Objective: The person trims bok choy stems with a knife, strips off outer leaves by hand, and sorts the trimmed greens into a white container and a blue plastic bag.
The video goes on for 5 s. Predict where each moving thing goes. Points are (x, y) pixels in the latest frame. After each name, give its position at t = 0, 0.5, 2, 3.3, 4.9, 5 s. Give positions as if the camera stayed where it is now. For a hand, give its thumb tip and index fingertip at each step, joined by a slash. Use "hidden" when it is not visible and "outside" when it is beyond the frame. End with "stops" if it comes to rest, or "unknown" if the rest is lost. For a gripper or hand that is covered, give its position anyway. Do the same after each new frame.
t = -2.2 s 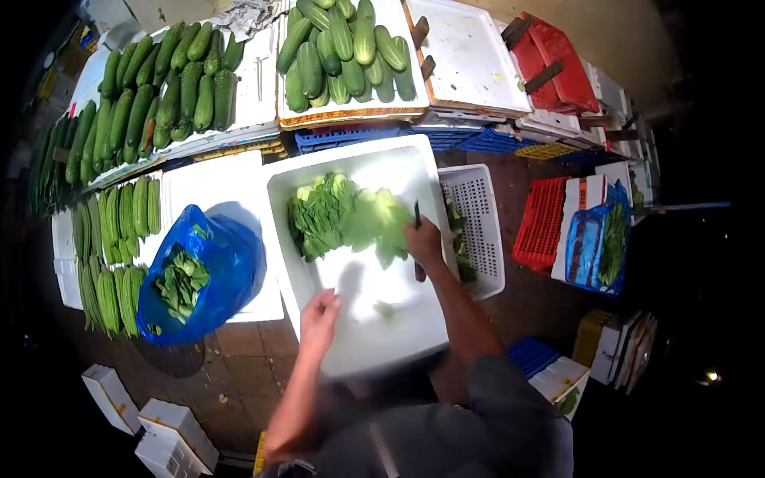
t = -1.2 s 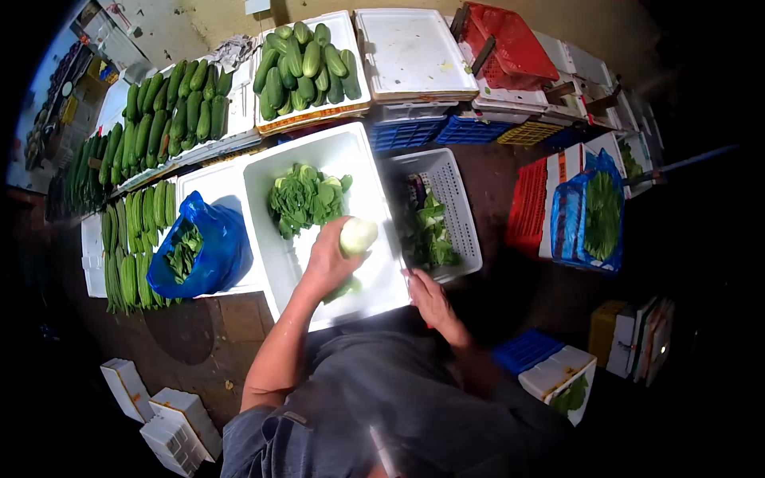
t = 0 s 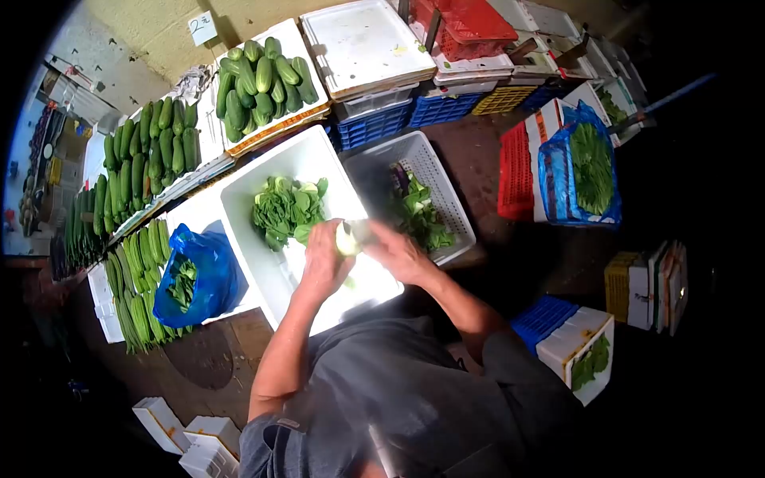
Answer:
knife with red and black handle: (361, 235) (433, 266) (409, 276) (439, 264) stops
bok choy head: (348, 240) (342, 229) (289, 255) (179, 287) hidden hidden
left hand: (349, 256)/(342, 222) (356, 237)/(338, 209) (254, 245)/(264, 248) (157, 319)/(160, 320) (253, 368)/(252, 362) (258, 368)/(260, 368)
right hand: (365, 249)/(365, 221) (421, 228)/(415, 224) (370, 267)/(389, 255) (179, 282)/(181, 281) (280, 197)/(287, 193) (285, 195)/(291, 192)

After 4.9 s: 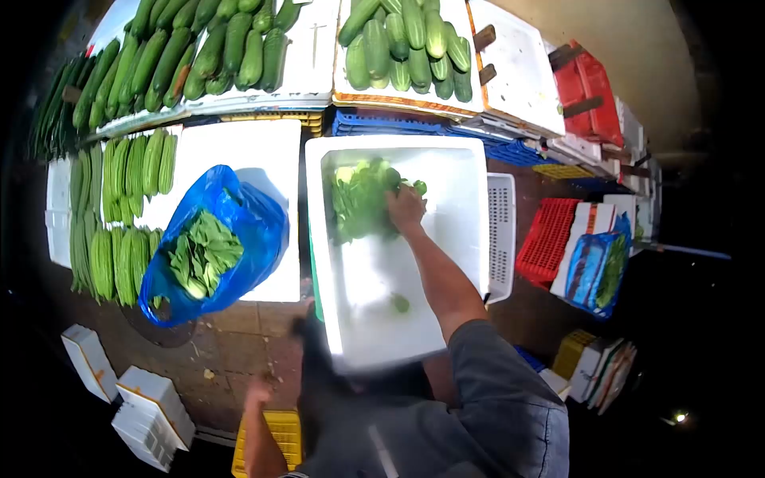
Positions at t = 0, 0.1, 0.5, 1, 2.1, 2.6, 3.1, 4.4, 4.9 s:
knife with red and black handle: (485, 299) (485, 299) (485, 299) (485, 299) (441, 316) (461, 290) (459, 303) (488, 312) (490, 302)
bok choy head: hidden hidden (395, 203) (406, 210) (452, 318) (521, 336) (552, 345) (566, 336) (554, 319)
left hand: (265, 378)/(262, 370) (271, 380)/(268, 376) (325, 321)/(319, 311) (378, 223)/(369, 219) (454, 325)/(454, 298) (519, 348)/(531, 315) (541, 359)/(560, 331) (566, 346)/(571, 322) (568, 305)/(561, 298)
right hand: (392, 194)/(399, 191) (390, 191)/(397, 189) (405, 199)/(406, 201) (422, 215)/(421, 215) (471, 323)/(486, 315) (546, 358)/(556, 328) (562, 372)/(572, 339) (563, 314)/(547, 314) (570, 307)/(554, 299)

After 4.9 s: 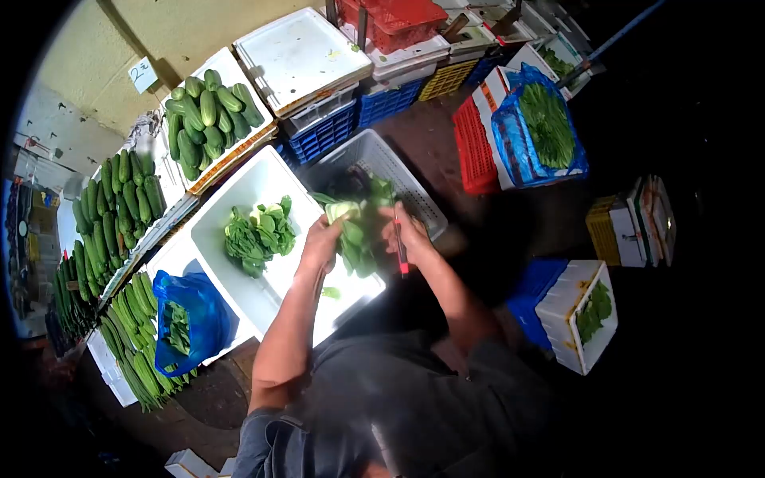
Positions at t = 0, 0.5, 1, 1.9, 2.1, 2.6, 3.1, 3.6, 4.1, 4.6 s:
knife with red and black handle: (400, 245) (414, 255) (411, 269) (165, 294) (169, 288) (178, 291) (276, 260) (286, 237) (303, 243) (331, 253)
bok choy head: (351, 233) (387, 244) (388, 255) (138, 347) (177, 338) (190, 334) (177, 333) hidden hidden hidden
bok choy head: hidden hidden hidden hidden hidden hidden hidden (266, 226) (257, 246) (271, 261)
left hand: (348, 213)/(351, 210) (358, 209)/(362, 210) (314, 252)/(315, 250) (144, 341)/(144, 341) (185, 334)/(186, 340) (197, 332)/(199, 340) (184, 341)/(184, 343) (239, 323)/(240, 321) (247, 257)/(251, 257) (271, 259)/(265, 241)
right hand: (397, 206)/(380, 211) (402, 226)/(399, 216) (412, 239)/(408, 242) (154, 297)/(159, 284) (165, 293)/(170, 289) (169, 291)/(172, 288) (258, 247)/(264, 240) (270, 220)/(275, 219) (267, 244)/(268, 241) (329, 261)/(326, 250)

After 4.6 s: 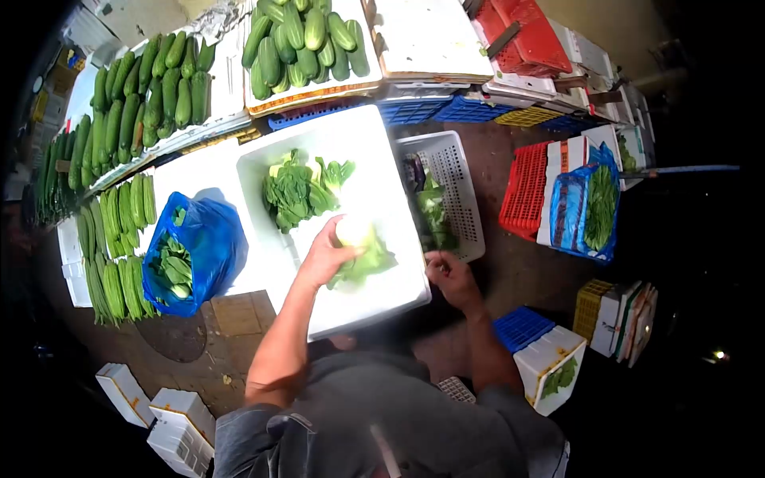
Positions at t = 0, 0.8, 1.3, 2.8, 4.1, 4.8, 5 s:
knife with red and black handle: (428, 265) (431, 283) (436, 268) (488, 292) (466, 281) (440, 300) (435, 304)
bok choy head: (359, 249) (435, 268) (429, 275) (449, 248) (446, 256) (441, 242) (439, 249)
left hand: (363, 249)/(355, 221) (430, 282)/(434, 247) (427, 285)/(431, 254) (458, 269)/(446, 230) (411, 241)/(412, 253) (427, 259)/(417, 263) (431, 267)/(422, 271)
right hand: (424, 273)/(422, 260) (444, 295)/(453, 246) (445, 287)/(445, 251) (482, 250)/(475, 239) (470, 232)/(448, 236) (441, 265)/(437, 251) (436, 266)/(433, 254)

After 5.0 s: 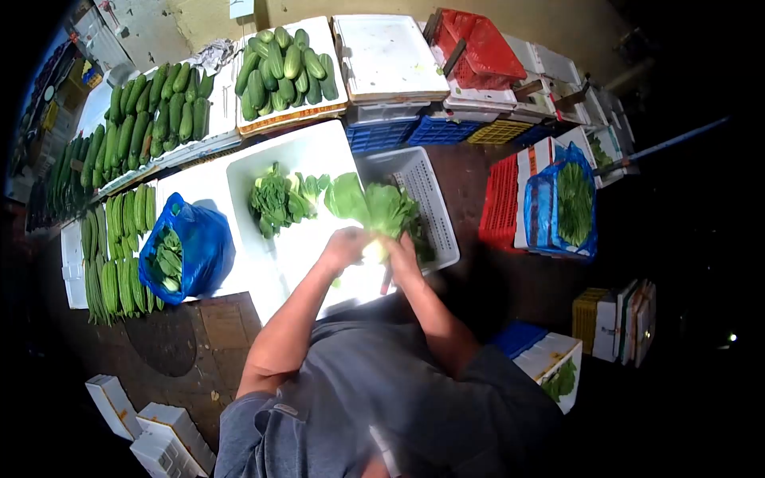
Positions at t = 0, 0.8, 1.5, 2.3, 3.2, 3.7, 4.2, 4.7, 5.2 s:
knife with red and black handle: (387, 276) (422, 293) (404, 288) (402, 251) (394, 256) (398, 256) (401, 271) (369, 279) (365, 276)
bok choy head: (384, 221) (430, 249) (375, 249) (382, 247) (376, 252) (376, 261) (338, 260) (272, 260) (212, 285)
bok choy outer leaf: (345, 198) (412, 180) (438, 217) hidden hidden hidden hidden hidden hidden
left hand: (374, 232)/(370, 241) (423, 216)/(416, 212) (377, 266)/(373, 234) (380, 264)/(383, 230) (374, 266)/(379, 233) (377, 275)/(380, 244) (329, 244)/(332, 227) (247, 236)/(266, 233) (193, 268)/(203, 261)
right hand: (383, 237)/(383, 230) (440, 255)/(426, 257) (393, 249)/(372, 269) (397, 267)/(406, 233) (387, 269)/(392, 239) (394, 268)/(391, 248) (404, 247)/(397, 260) (369, 266)/(390, 257) (367, 269)/(382, 260)

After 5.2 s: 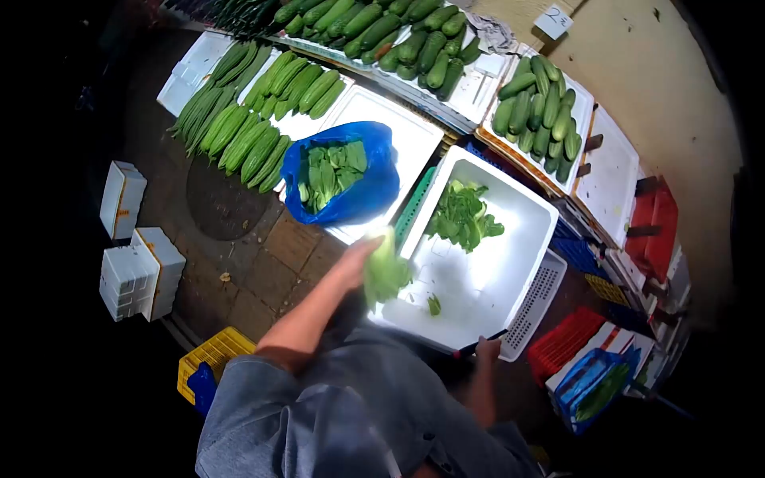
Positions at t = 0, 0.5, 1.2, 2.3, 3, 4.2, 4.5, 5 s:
knife with red and black handle: (480, 344) (451, 340) (451, 340) (451, 340) (451, 340) (451, 340) (451, 340) hidden
bok choy head: (385, 269) (369, 249) (340, 196) (319, 170) hidden hidden hidden hidden
left hand: (381, 239)/(390, 236) (368, 229)/(373, 219) (297, 179)/(285, 179) (280, 170)/(282, 161) (278, 169)/(281, 162) (275, 163)/(280, 156) (273, 166)/(278, 160) (276, 168)/(281, 162)
right hand: (481, 337)/(494, 337) (400, 266)/(415, 242) (340, 196)/(341, 192) (306, 169)/(309, 162) (361, 149)/(387, 125) (387, 137)/(387, 140) (383, 127)/(392, 115) (306, 186)/(302, 169)

